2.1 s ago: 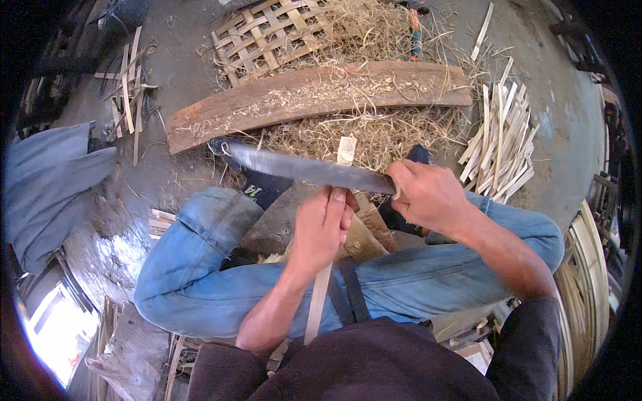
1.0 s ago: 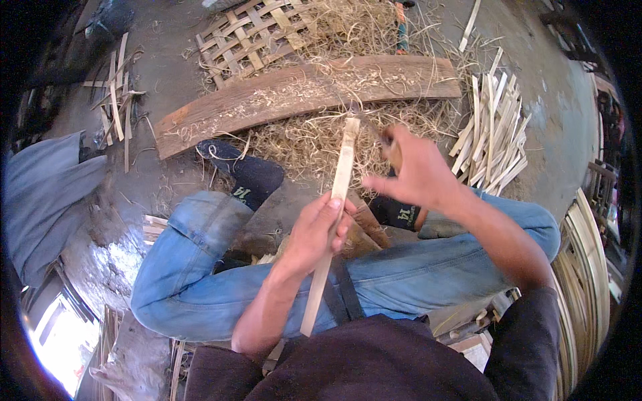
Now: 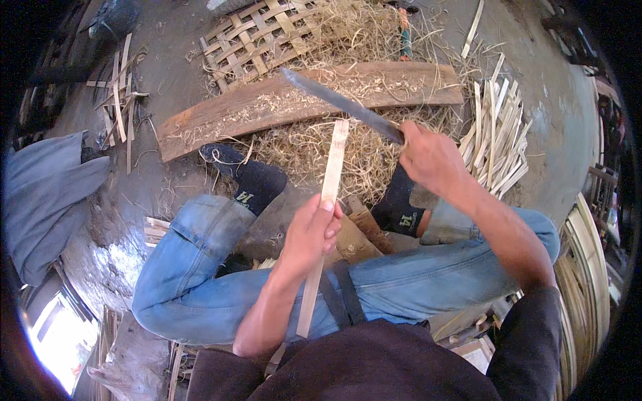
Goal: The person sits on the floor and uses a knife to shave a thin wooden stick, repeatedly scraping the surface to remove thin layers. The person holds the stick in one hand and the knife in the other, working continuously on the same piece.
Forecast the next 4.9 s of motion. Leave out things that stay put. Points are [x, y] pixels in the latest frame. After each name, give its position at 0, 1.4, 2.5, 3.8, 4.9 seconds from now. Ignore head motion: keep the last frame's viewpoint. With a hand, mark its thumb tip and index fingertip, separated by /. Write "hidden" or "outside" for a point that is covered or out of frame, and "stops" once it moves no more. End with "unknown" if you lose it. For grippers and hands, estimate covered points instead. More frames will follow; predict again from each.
large knife with wooden handle: [371, 120] [337, 164] [341, 171] [364, 116] [327, 152]
thin flat wooden stick: [322, 229] [314, 241] [319, 244] [316, 238] [190, 179]
left hand: [330, 197]/[339, 212] [325, 191]/[335, 201] [327, 189]/[338, 202] [324, 191]/[337, 200] [174, 177]/[155, 160]
right hand: [406, 147]/[410, 141] [390, 178]/[392, 168] [399, 171]/[398, 161] [397, 158]/[401, 146] [343, 201]/[350, 177]

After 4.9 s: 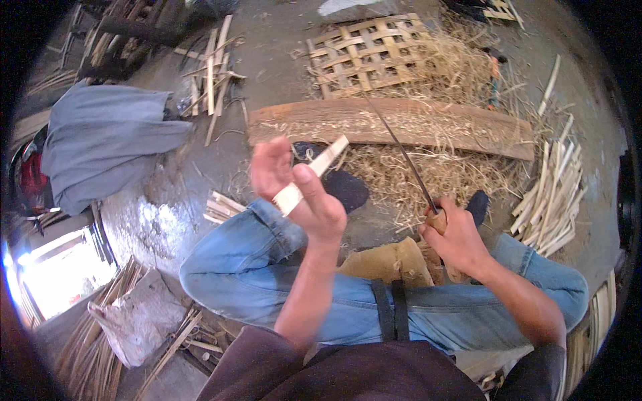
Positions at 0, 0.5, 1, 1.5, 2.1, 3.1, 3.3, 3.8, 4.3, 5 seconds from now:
large knife with wooden handle: [419, 182] [391, 168] [387, 183] [390, 169] [416, 181] [411, 192] [366, 212] [354, 225] [355, 214] [345, 205]
thin flat wooden stick: [312, 172] [310, 190] [302, 167] [313, 162] [388, 178] [372, 174] [372, 168] [370, 162] [369, 159] [359, 156]
left hand: [298, 166]/[280, 144] [267, 229]/[280, 170] [300, 181]/[243, 149] [295, 182]/[298, 176] [372, 238]/[389, 237] [363, 222]/[334, 196] [358, 220]/[323, 194] [352, 216]/[312, 204] [345, 211]/[316, 199] [325, 205]/[306, 199]
right hand: [423, 229]/[432, 209] [392, 225]/[400, 204] [394, 232]/[403, 206] [395, 228]/[402, 202] [389, 199]/[389, 195] [408, 242]/[418, 211] [412, 276]/[417, 246] [411, 282]/[417, 252] [409, 279]/[417, 249] [401, 258]/[407, 228]

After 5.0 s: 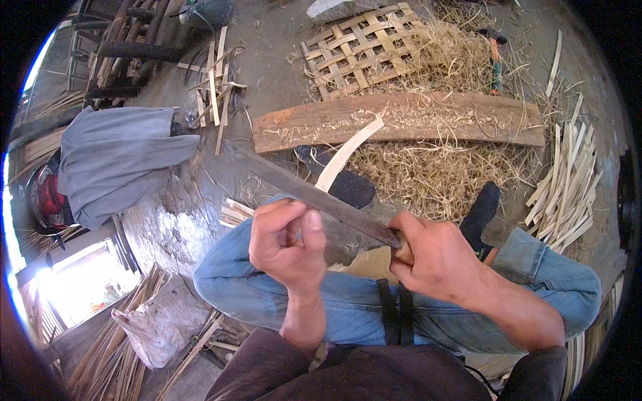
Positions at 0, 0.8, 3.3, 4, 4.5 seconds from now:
large knife with wooden handle: [336, 209] [341, 201] [440, 115] [453, 125] [421, 213]
thin flat wooden stick: [339, 160] [339, 165] [423, 191] [415, 191] [413, 194]
right hand: [395, 260]/[401, 229] [401, 254]/[402, 226] [424, 163]/[429, 149] [421, 181]/[434, 158] [474, 221]/[480, 210]

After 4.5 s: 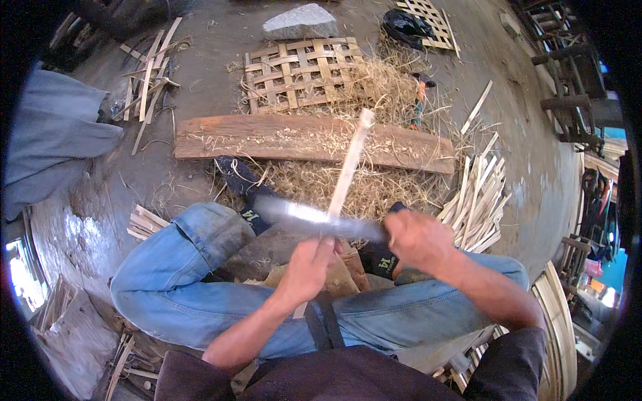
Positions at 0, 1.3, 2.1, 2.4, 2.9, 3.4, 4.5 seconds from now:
large knife with wooden handle: [341, 227] [393, 168] [374, 188] [358, 207] [400, 169] [422, 164] [348, 208]
thin flat wooden stick: [335, 209] [331, 228] [333, 231] [334, 228] [334, 228] [337, 231] [326, 247]
left hand: [331, 237]/[335, 251] [327, 245]/[335, 257] [326, 250]/[336, 252] [325, 251]/[334, 256] [324, 246]/[336, 252] [328, 253]/[338, 264] [332, 229]/[345, 241]
right hand: [392, 232]/[397, 223] [412, 206]/[415, 198] [410, 215]/[413, 208] [412, 206]/[413, 201] [421, 203]/[423, 200] [411, 191]/[416, 189] [406, 213]/[407, 206]

